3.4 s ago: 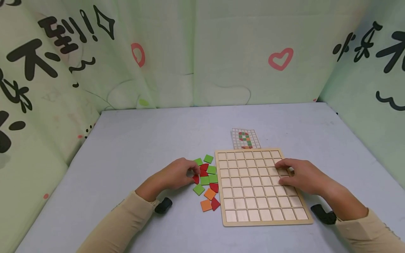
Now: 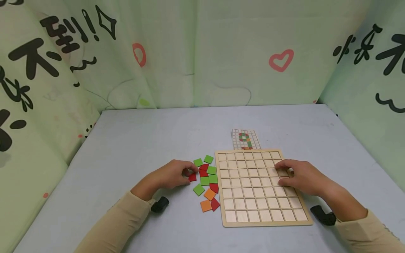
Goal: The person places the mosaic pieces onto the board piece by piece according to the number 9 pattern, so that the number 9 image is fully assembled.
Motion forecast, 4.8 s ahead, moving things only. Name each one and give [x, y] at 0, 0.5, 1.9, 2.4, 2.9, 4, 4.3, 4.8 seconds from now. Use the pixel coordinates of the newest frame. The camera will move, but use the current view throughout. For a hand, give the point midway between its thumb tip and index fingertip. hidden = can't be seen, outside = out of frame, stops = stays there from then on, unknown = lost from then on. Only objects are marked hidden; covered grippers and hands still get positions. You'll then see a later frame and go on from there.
red quarter-circle tile: [192, 178] [193, 177] [198, 174] [200, 171] [205, 167] [225, 161] [231, 161] [237, 162]
left hand: [200, 176] [200, 177] [204, 173] [205, 170] [212, 165] [231, 159] [237, 160] [243, 160]

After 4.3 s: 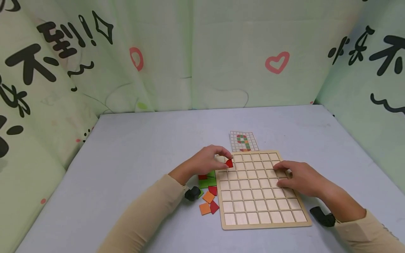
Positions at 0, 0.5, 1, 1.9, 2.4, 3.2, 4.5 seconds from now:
red quarter-circle tile: [229, 163] [235, 164] [239, 164] stops
left hand: [235, 162] [241, 162] [246, 163] [247, 164] [247, 164] [246, 163] [235, 163]

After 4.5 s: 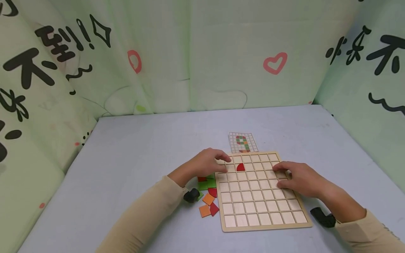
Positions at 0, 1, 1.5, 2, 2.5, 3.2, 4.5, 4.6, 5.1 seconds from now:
green square tile: [196, 166] [196, 166] [196, 166] [196, 166] [196, 166] [196, 165] [206, 163] [208, 162] [217, 161]
left hand: [234, 165] [213, 164] [204, 164] [202, 165] [202, 165] [201, 164] [211, 161] [213, 161] [222, 160]

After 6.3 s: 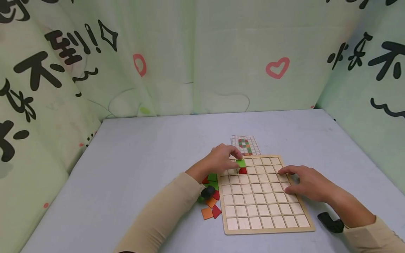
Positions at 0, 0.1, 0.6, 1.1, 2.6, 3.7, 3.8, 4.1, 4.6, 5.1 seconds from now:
green square tile: [241, 163] [242, 164] [249, 165] [251, 167] stops
left hand: [245, 162] [246, 162] [253, 164] [255, 165] [256, 167] stops

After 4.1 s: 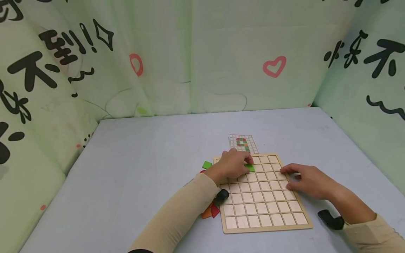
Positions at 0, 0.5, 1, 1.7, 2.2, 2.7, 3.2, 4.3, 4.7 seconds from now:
left hand: [254, 167] [254, 167] [255, 166] [254, 162] [243, 159] [225, 161] [215, 164] [213, 168] [212, 171]

